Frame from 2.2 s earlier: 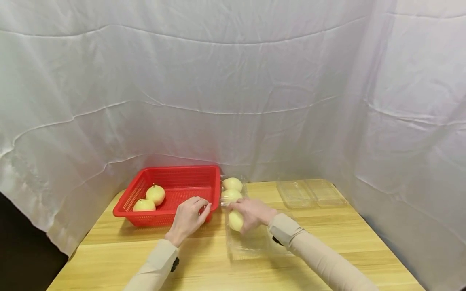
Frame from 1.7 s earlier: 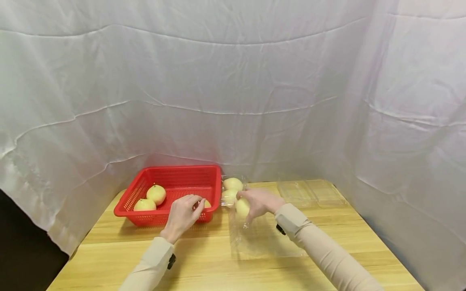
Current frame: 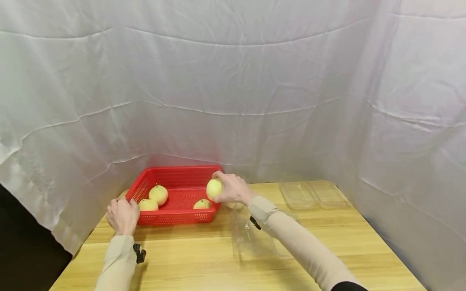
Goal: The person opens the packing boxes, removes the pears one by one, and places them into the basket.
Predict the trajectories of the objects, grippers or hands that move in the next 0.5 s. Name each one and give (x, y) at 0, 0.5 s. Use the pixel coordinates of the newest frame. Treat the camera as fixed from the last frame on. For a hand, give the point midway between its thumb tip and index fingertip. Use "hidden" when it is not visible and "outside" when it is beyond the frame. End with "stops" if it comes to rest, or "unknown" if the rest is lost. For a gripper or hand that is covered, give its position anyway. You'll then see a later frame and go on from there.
yellow pear: (214, 189) (204, 182)
right hand: (214, 188) (203, 181)

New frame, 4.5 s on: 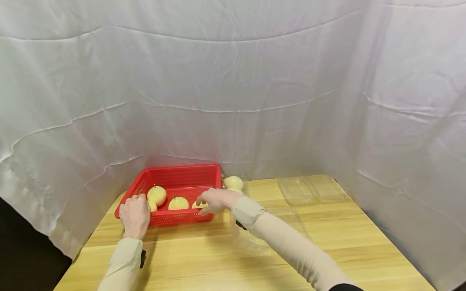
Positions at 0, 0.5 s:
left hand: (144, 201) (173, 202)
right hand: (200, 210) (223, 213)

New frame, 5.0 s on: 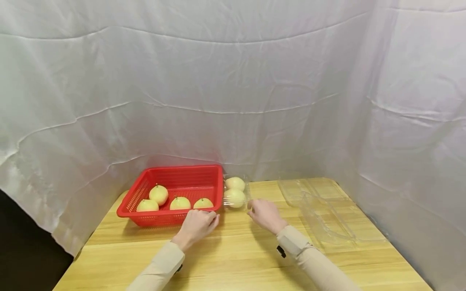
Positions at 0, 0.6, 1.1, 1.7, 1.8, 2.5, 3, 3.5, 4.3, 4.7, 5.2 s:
yellow pear: (235, 184) (235, 184) (246, 187) (254, 195) (256, 195) (259, 199) (262, 208) (264, 213) (258, 233) (257, 241) (248, 242)
yellow pear: (235, 199) (234, 199) (239, 201) (246, 206) (246, 206) (246, 206) (243, 210) (243, 211) (246, 215) stops
clear plastic clamshell box: (237, 192) (236, 192) (243, 196) (249, 201) (250, 201) (252, 202) (253, 208) (253, 211) (253, 222) (253, 229) (252, 230)
left hand: (216, 219) (219, 227) (222, 229) (233, 230) (237, 228) (246, 220) (239, 222) (237, 222) (235, 214) stops
right hand: (250, 211) (247, 199) (245, 203) (251, 196) (253, 191) (261, 187) (265, 192) (256, 194) (258, 209) (253, 218) (242, 245)

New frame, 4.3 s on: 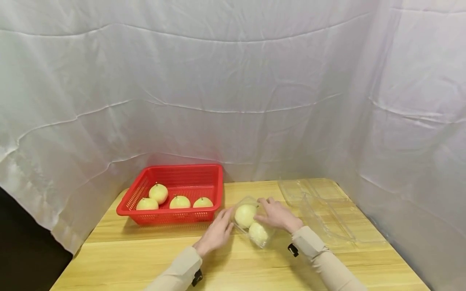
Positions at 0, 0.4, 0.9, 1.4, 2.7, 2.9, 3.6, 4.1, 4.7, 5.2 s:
yellow pear: (258, 234) (256, 241) (247, 242) (246, 243) (251, 247) (251, 246) (250, 246) (248, 239) (247, 232) (247, 231)
clear plastic clamshell box: (253, 222) (253, 229) (252, 230) (251, 232) (253, 235) (253, 234) (252, 234) (252, 229) (252, 222) (252, 222)
left hand: (235, 214) (233, 214) (235, 212) (234, 212) (236, 213) (236, 216) (237, 214) (239, 220) (240, 229) (241, 234)
right hand: (258, 209) (253, 218) (241, 245) (240, 247) (244, 250) (244, 251) (242, 251) (239, 241) (240, 235) (240, 234)

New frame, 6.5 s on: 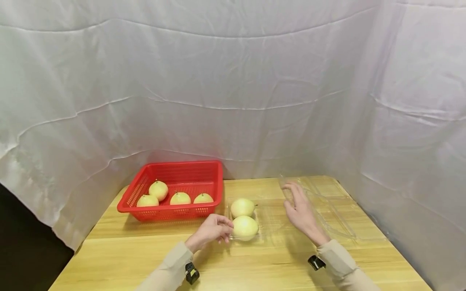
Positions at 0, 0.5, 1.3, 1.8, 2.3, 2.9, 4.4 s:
yellow pear: (245, 228) (245, 228) (249, 226) (251, 226) (251, 226) (251, 226) (228, 205)
left hand: (236, 230) (236, 228) (246, 221) (254, 224) (256, 224) (258, 222) (235, 199)
right hand: (285, 193) (286, 196) (267, 231) (266, 235) (266, 235) (266, 235) (251, 230)

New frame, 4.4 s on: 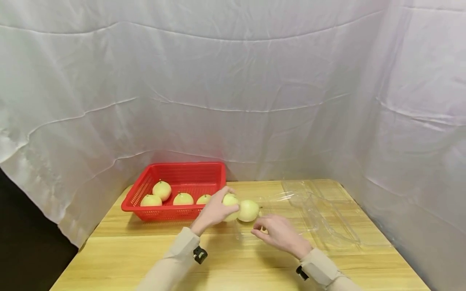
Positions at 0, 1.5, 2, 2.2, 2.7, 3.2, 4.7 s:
yellow pear: (230, 207) (173, 192) (172, 197) (173, 198) (173, 200) (173, 200) hidden
left hand: (238, 201) (177, 188) (177, 196) (178, 199) (178, 200) (177, 201) (187, 192)
right hand: (253, 233) (216, 206) (216, 207) (216, 207) (216, 208) (216, 207) (240, 200)

